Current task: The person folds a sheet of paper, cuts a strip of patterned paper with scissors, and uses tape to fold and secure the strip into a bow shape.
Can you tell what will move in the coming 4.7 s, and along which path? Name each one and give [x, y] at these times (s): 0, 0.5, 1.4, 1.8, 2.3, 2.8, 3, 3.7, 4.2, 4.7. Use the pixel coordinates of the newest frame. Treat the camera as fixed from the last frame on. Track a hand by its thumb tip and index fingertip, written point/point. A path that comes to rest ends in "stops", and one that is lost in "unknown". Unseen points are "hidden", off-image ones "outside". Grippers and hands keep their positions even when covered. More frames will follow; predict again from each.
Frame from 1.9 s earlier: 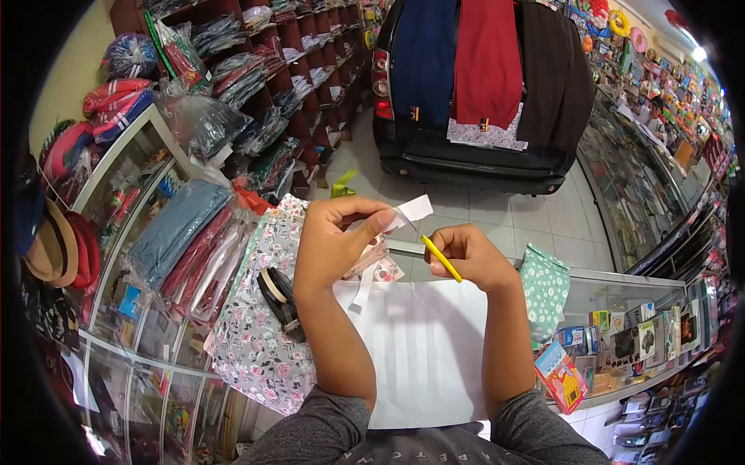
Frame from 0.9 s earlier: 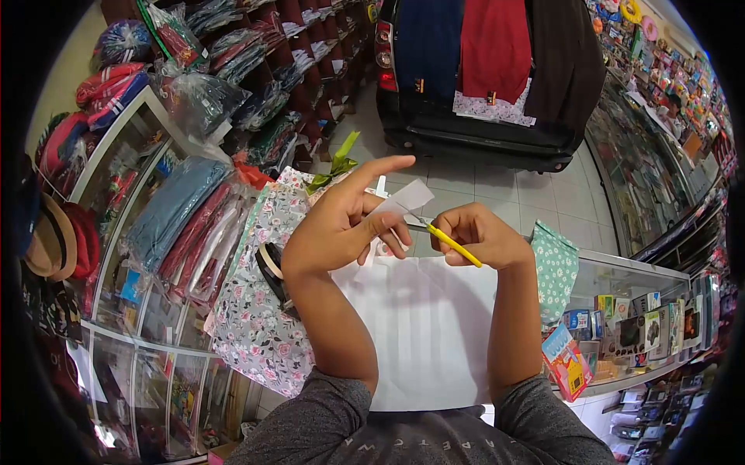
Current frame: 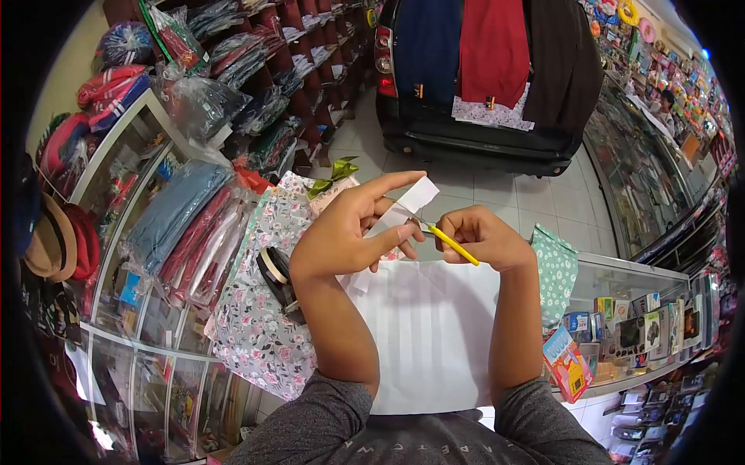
yellow-handled scissors: [445, 238] [445, 234] [441, 233] [421, 211] [401, 226] [340, 265] [357, 243] [485, 192] [431, 256] [421, 283]
pink floral paper strip: [392, 219] [390, 218] [389, 229] [391, 222] [382, 241] [344, 264] [331, 241] [397, 154] [356, 151] [385, 161]
small white paper offcut: hidden hidden [408, 180] [408, 157] [287, 143] hidden hidden hidden hidden hidden
left hand: [412, 233]/[415, 175] [413, 184]/[423, 193] [397, 173]/[404, 177] [397, 156]/[407, 157] [271, 138]/[279, 138] [223, 253]/[226, 247] [236, 228]/[242, 222] [417, 174]/[415, 188] [366, 158]/[369, 172] [389, 166]/[396, 175]
right hand: [440, 255]/[449, 252] [439, 252]/[455, 252] [439, 253]/[447, 255] [409, 225]/[403, 233] [408, 229]/[409, 236] [356, 270]/[362, 275] [363, 248]/[368, 256] [446, 214]/[450, 214] [436, 269]/[446, 254] [442, 266]/[442, 255]

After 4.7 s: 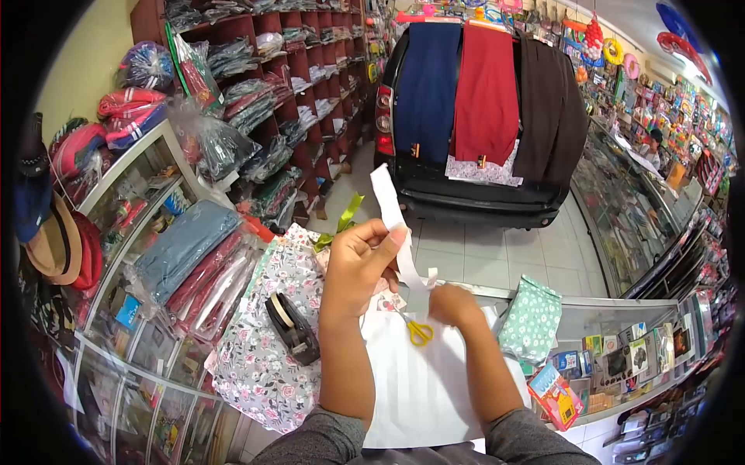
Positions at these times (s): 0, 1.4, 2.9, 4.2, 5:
pink floral paper strip: [396, 227] [443, 229] [450, 219] [444, 246] [464, 274]
left hand: [400, 231]/[404, 238] [442, 225]/[444, 229] [461, 237]/[462, 227] [443, 247]/[443, 239] [463, 292]/[455, 293]
right hand: [436, 315]/[436, 305] [481, 266]/[480, 263] [477, 241]/[478, 246] [490, 243]/[483, 246] [471, 259]/[468, 243]

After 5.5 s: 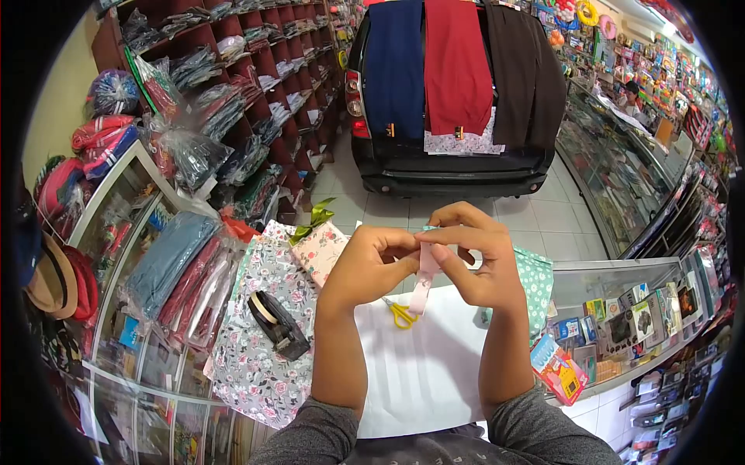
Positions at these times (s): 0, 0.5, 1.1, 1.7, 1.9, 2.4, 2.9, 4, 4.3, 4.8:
pink floral paper strip: [425, 270] [425, 241] [423, 242] [406, 242] [401, 259] [402, 280] [444, 225] [426, 229] [419, 229] [369, 228]
left hand: [429, 258]/[432, 247] [419, 240]/[415, 233] [418, 241]/[418, 234] [405, 235]/[410, 230] [415, 250]/[408, 246] [409, 267]/[391, 261] [397, 233]/[387, 207] [417, 247]/[418, 228] [412, 239]/[412, 229] [369, 230]/[368, 223]
right hand: [441, 254]/[422, 237] [431, 240]/[433, 226] [427, 242]/[425, 224] [427, 255]/[428, 236] [423, 272]/[430, 250] [418, 288]/[425, 266] [445, 236]/[444, 235] [433, 234]/[426, 227] [426, 229]/[421, 225] [410, 231]/[405, 227]

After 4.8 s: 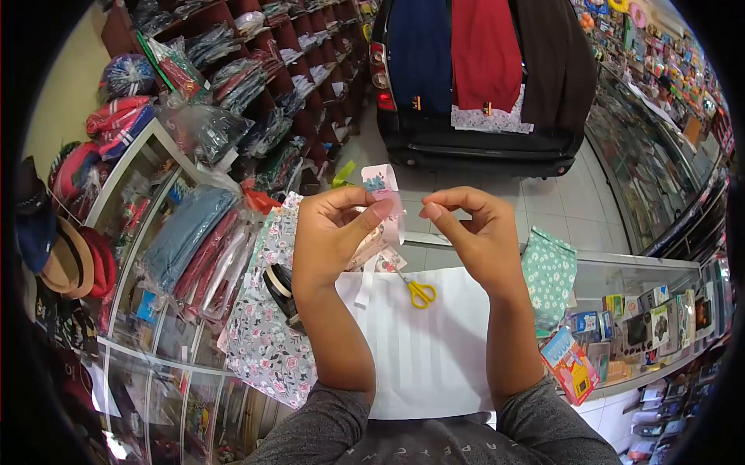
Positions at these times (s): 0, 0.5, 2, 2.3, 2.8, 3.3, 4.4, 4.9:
pink floral paper strip: [385, 202] [278, 175] [317, 372] [276, 352] [276, 337] stops
left hand: [386, 205]/[384, 197] [281, 179]/[284, 180] [317, 373]/[322, 369] [273, 349]/[277, 347] [279, 346]/[281, 330] [280, 349]/[285, 336] [282, 350]/[282, 324] [283, 349]/[287, 332]
right hand: [429, 208]/[425, 203] [398, 293]/[401, 280] [296, 313]/[308, 310] [288, 307]/[301, 315] [292, 300]/[300, 307] [293, 300]/[297, 308] [296, 316]/[300, 320] [302, 324]/[307, 331]

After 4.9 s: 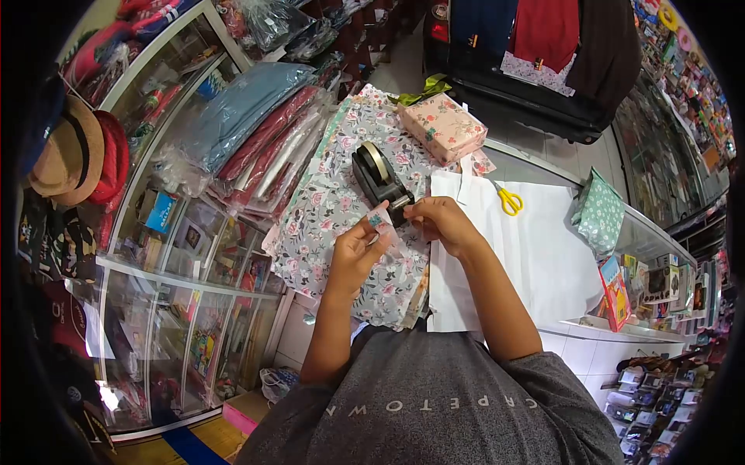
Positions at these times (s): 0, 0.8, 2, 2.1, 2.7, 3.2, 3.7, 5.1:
pink floral paper strip: [382, 227] [382, 227] [506, 218] [524, 217] [624, 231] [657, 186] [654, 227] [647, 158]
piece of clear tape: hidden [402, 208] [516, 218] [534, 220] [611, 210] [658, 202] [654, 191] [652, 175]
left hand: [389, 237]/[391, 217] [386, 237]/[389, 217] [511, 230]/[508, 227] [532, 231]/[530, 228] [617, 234]/[629, 221] [661, 200]/[660, 194] [650, 218]/[655, 207] [652, 169]/[647, 162]
right hand: [409, 209]/[412, 218] [403, 211]/[405, 223] [526, 231]/[523, 221] [542, 231]/[539, 223] [626, 235]/[628, 225] [662, 210]/[658, 192] [663, 191]/[649, 188] [660, 180]/[658, 182]

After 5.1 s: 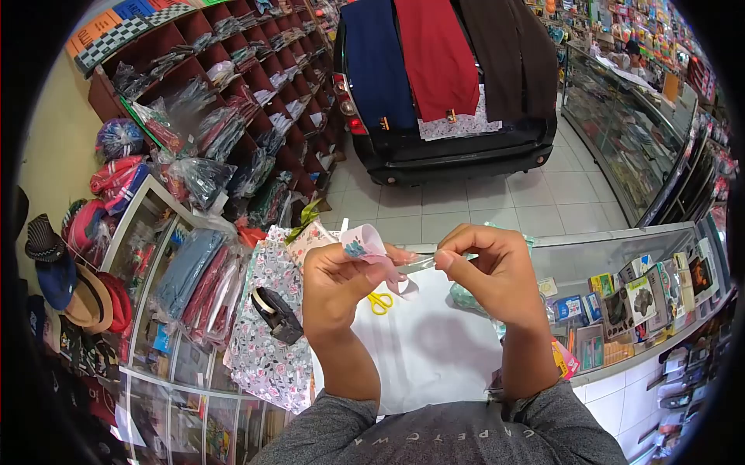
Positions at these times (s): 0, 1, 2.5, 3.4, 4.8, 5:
pink floral paper strip: [377, 258] [405, 247] [420, 239] [421, 236] [412, 273] [399, 288]
piece of clear tape: [417, 264] [433, 256] hidden hidden hidden hidden
left hand: [382, 270]/[390, 258] [403, 253]/[406, 253] [419, 248]/[419, 239] [419, 247]/[418, 237] [430, 278]/[422, 271] [423, 291]/[407, 280]
right hand: [439, 261]/[441, 263] [456, 257]/[473, 256] [437, 241]/[452, 240] [441, 242]/[450, 239] [456, 240]/[460, 230] [457, 282]/[456, 250]

